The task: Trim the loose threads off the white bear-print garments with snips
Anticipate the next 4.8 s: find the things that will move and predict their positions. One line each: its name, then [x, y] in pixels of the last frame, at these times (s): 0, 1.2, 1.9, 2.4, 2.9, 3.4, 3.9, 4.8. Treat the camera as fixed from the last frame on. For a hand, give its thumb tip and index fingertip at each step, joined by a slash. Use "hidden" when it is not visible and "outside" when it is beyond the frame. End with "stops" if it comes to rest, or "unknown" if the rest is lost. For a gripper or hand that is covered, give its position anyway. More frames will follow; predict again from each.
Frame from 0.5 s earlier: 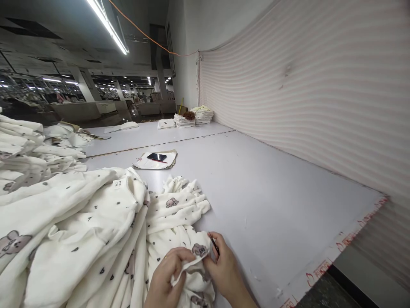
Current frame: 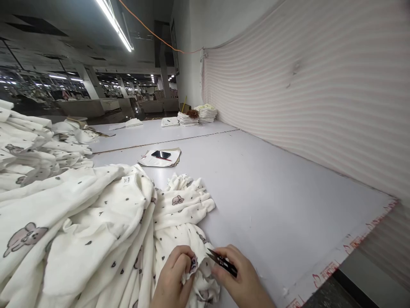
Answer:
black thread snips: [223, 262] [216, 278] [222, 213] [241, 256] [239, 253] [229, 259] [224, 262] [227, 266]
bunch of white bear-print garments: [189, 250] [181, 265] [188, 224] [194, 231] [197, 238] [195, 239] [187, 242] [188, 243]
left hand: [187, 270]/[186, 278] [199, 278]/[200, 282] unknown
right hand: [215, 266]/[212, 258] [204, 277]/[203, 277] [217, 215]/[218, 213] [229, 252]/[225, 249] [229, 244]/[228, 238] [225, 261]/[219, 255] [216, 258]/[213, 250] [218, 267]/[213, 266]

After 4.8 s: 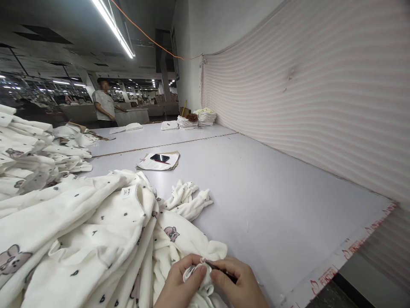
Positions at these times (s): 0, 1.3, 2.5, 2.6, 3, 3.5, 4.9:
black thread snips: [221, 270] [209, 203] [230, 239] [238, 229] [238, 251] [224, 260] [215, 271]
bunch of white bear-print garments: [183, 246] [181, 239] [185, 249] [186, 245] [191, 243] [183, 248] [173, 252]
right hand: [212, 272]/[207, 270] [206, 202]/[206, 202] [225, 239]/[223, 240] [228, 232]/[227, 238] [226, 249]/[228, 259] [213, 266]/[211, 256] [205, 270]/[204, 255]

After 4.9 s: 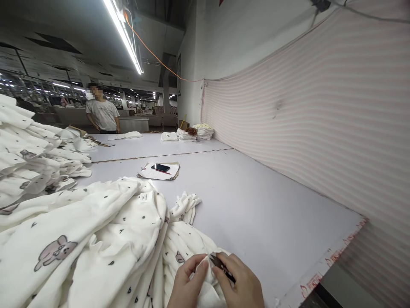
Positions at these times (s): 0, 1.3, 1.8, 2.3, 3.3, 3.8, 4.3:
black thread snips: [223, 269] [191, 200] [233, 239] [226, 267] [223, 258] [227, 263] [223, 226]
bunch of white bear-print garments: [189, 250] [178, 225] [191, 254] [185, 255] [188, 249] [185, 250] [183, 243]
right hand: [215, 267]/[212, 256] [188, 198]/[189, 194] [228, 240]/[228, 244] [220, 268]/[218, 257] [214, 256]/[212, 257] [219, 260]/[216, 260] [215, 229]/[217, 222]

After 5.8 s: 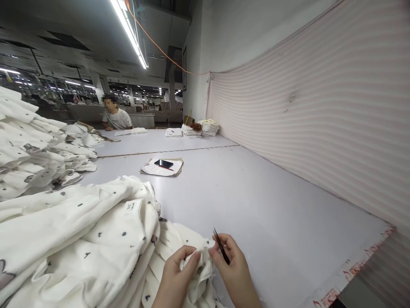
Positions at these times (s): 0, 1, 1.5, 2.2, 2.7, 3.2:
black thread snips: [222, 247] [224, 278] [228, 280] [248, 227] [227, 263] [232, 288]
bunch of white bear-print garments: [183, 248] [187, 254] [187, 253] [181, 287] outside outside
left hand: [200, 250]/[201, 260] [208, 264]/[209, 268] [211, 268]/[215, 264] outside unknown
right hand: [212, 247]/[213, 244] [215, 275]/[212, 264] [220, 277]/[216, 266] [241, 222]/[237, 227] [213, 266]/[214, 258] [223, 299]/[217, 285]

